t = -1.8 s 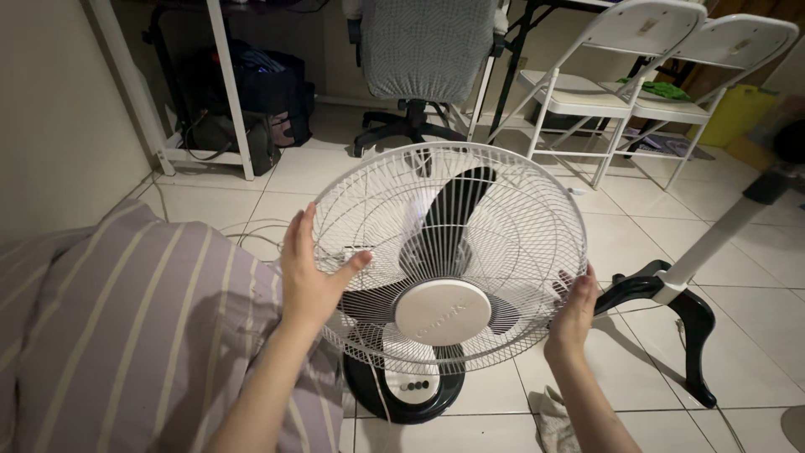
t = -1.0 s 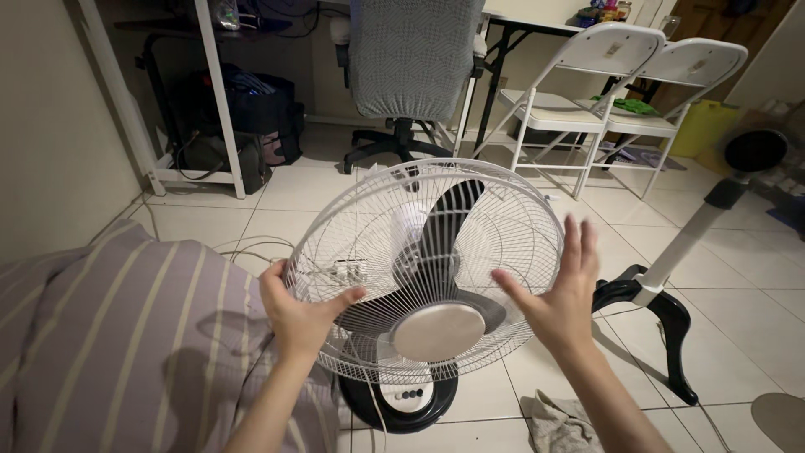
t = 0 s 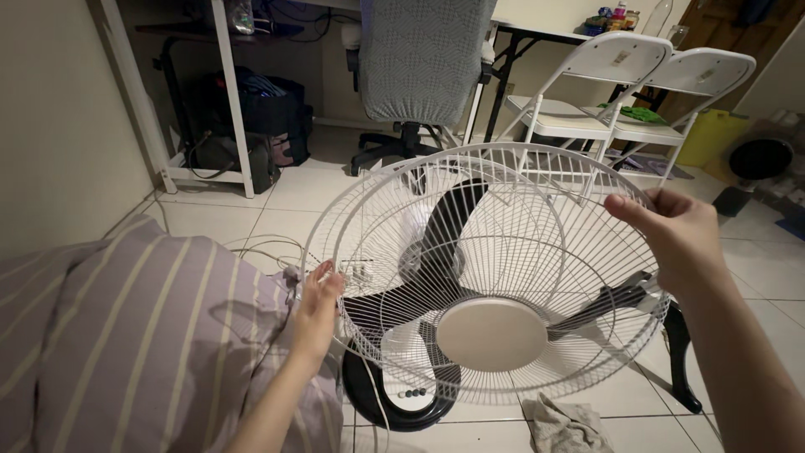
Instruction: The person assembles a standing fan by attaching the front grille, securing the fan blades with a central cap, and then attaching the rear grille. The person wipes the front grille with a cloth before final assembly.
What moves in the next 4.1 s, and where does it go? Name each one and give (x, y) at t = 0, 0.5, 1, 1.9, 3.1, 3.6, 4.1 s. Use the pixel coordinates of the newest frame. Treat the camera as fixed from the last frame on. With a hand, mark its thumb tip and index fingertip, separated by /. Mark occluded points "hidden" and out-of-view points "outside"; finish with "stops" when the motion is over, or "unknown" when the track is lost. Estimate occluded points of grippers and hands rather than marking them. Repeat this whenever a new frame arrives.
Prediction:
white wire front fan grille: (498, 282) (479, 300) (465, 286) (454, 286) (453, 277) (452, 278) (446, 273)
left hand: (335, 278)/(324, 267) (315, 265)/(325, 289) (307, 273)/(317, 301) (286, 284)/(290, 261) (301, 266)/(300, 257) (385, 233)/(348, 191) (415, 239)/(356, 171)
right hand: (615, 203)/(628, 210) (629, 220)/(621, 241) (578, 296)/(600, 271) (558, 309)/(596, 277) (554, 298)/(586, 274) (547, 289)/(580, 270) (540, 277)/(582, 258)

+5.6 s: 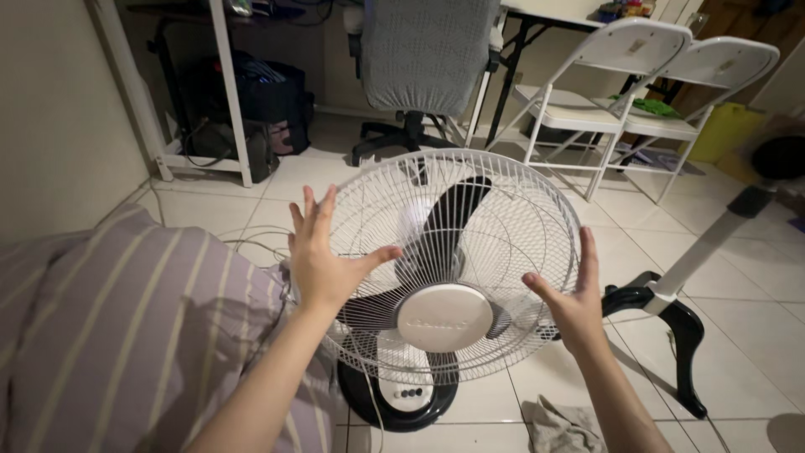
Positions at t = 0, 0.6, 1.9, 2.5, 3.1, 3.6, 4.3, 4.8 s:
left hand: (399, 257)/(330, 189) (401, 257)/(329, 191) (419, 235)/(352, 164) (400, 227)/(360, 166) (395, 234)/(358, 179) (440, 235)/(403, 127) (463, 229)/(452, 148) (520, 241)/(503, 156)
right hand: (526, 279)/(585, 230) (523, 277)/(585, 228) (487, 240)/(541, 174) (456, 196)/(470, 150) (455, 202)/(476, 154) (451, 204)/(489, 156) (577, 218)/(560, 214) (563, 225)/(549, 219)

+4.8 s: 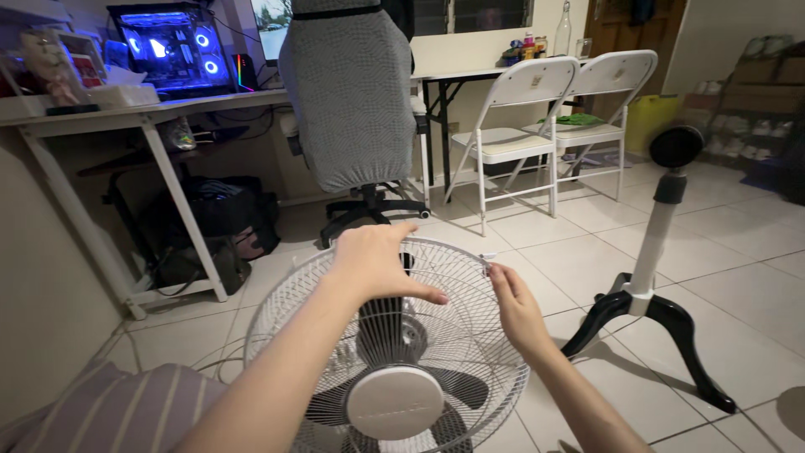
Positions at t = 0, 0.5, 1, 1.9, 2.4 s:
white wire front fan grille: (390, 359) (387, 360) (380, 362) (369, 360) (373, 360)
left hand: (441, 309)/(410, 227) (440, 307)/(399, 241) (440, 309)/(400, 241) (435, 309)/(394, 255) (442, 307)/(397, 256)
right hand: (497, 272)/(486, 267) (491, 231)/(476, 260) (492, 255)/(469, 248) (506, 210)/(469, 233) (465, 210)/(458, 261)

